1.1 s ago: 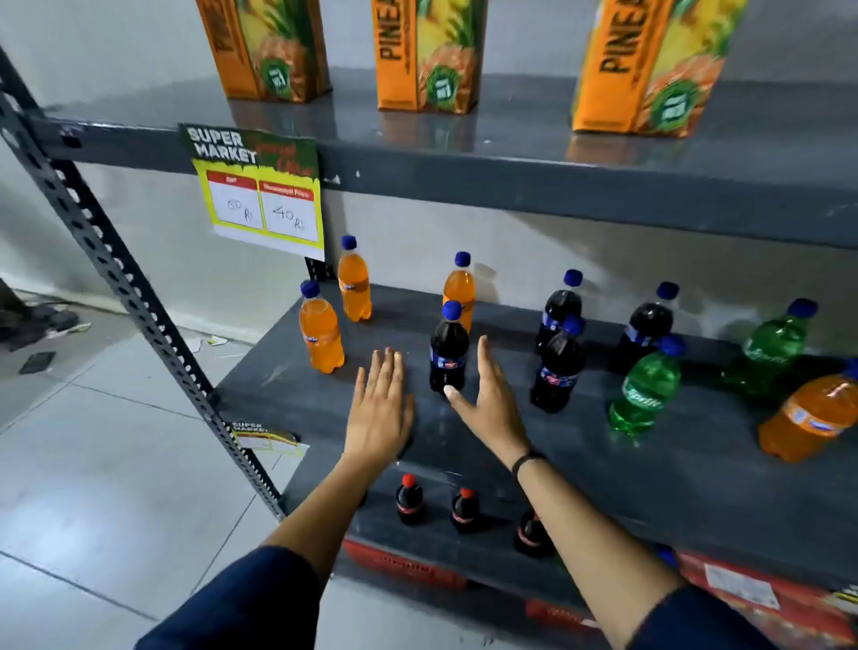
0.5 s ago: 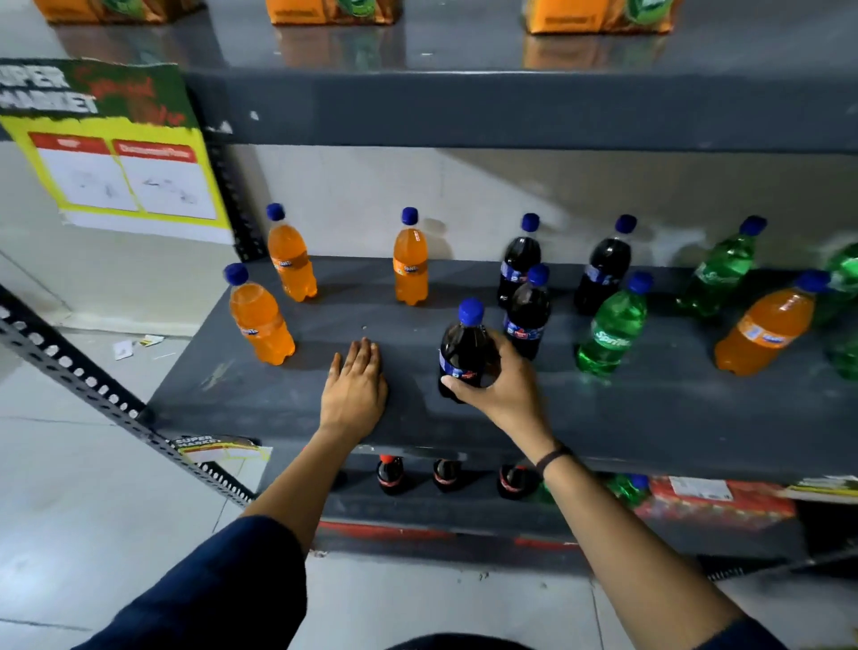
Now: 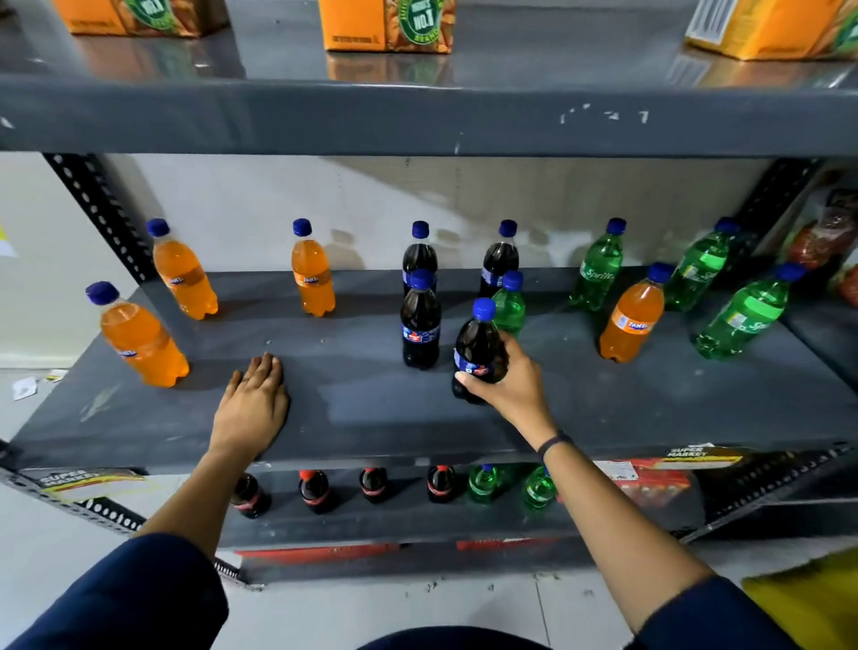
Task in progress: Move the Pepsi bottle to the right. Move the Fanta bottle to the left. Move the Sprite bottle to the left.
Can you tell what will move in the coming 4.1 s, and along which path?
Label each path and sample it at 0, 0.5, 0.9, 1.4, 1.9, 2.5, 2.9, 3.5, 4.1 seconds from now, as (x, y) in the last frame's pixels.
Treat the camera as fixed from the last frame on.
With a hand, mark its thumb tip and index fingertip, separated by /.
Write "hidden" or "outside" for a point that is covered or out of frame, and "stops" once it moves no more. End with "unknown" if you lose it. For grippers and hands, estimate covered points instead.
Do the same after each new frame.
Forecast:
orange Fanta bottle: (633, 316) (633, 316) (631, 316) (477, 409) (304, 316) (300, 336) stops
green Sprite bottle: (508, 306) (508, 306) (508, 306) (508, 306) (508, 306) (508, 306) (508, 306) (541, 328) (626, 321)
left hand: (279, 387)/(271, 358) (278, 386)/(271, 356) (277, 387)/(270, 357) (275, 386)/(265, 358) (274, 383)/(262, 356) (307, 416)/(297, 381) (386, 376)/(374, 345) stops
right hand: (456, 378)/(479, 335) (556, 350)/(577, 345) (599, 341)/(631, 331) (428, 437)/(466, 411) (277, 353)/(315, 319) (340, 377)/(359, 349) (534, 372)/(545, 361) (514, 359)/(534, 333) (596, 354)/(620, 324)

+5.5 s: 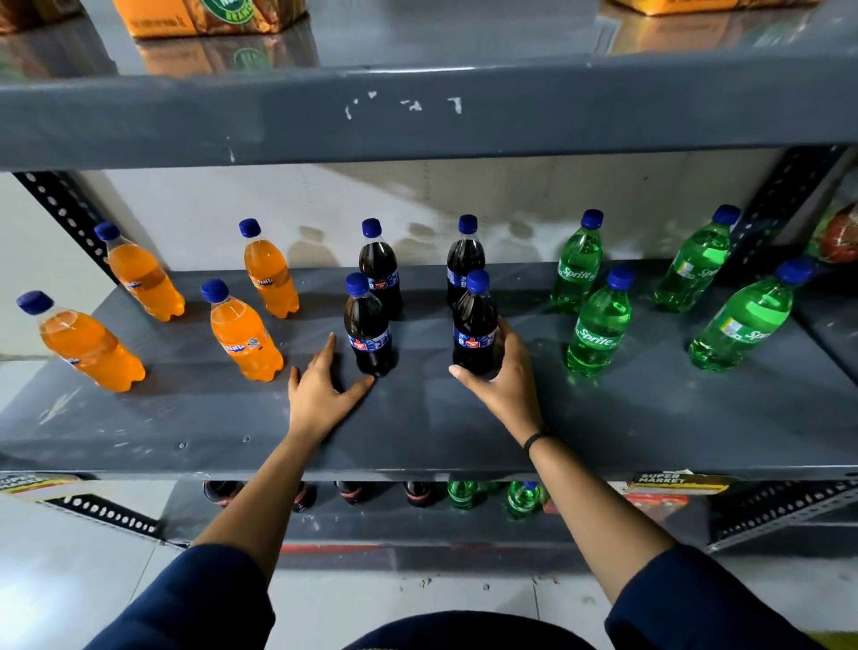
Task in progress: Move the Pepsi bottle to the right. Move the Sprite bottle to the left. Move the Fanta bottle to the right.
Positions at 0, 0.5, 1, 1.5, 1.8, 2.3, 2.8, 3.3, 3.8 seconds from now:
left hand: (369, 377)/(334, 335) (391, 368)/(360, 351) (377, 389)/(355, 381) (549, 413)/(535, 377) (598, 375)/(566, 329) (607, 368)/(573, 335) (612, 366)/(576, 337) (427, 418)/(423, 405) (135, 382)/(75, 383)
right hand: (452, 369)/(485, 327) (464, 367)/(482, 342) (496, 373)/(524, 354) (680, 375)/(722, 373) (704, 367)/(765, 346) (701, 357)/(734, 336) (701, 363)/(736, 338) (542, 401)/(560, 396) (237, 387)/(272, 351)

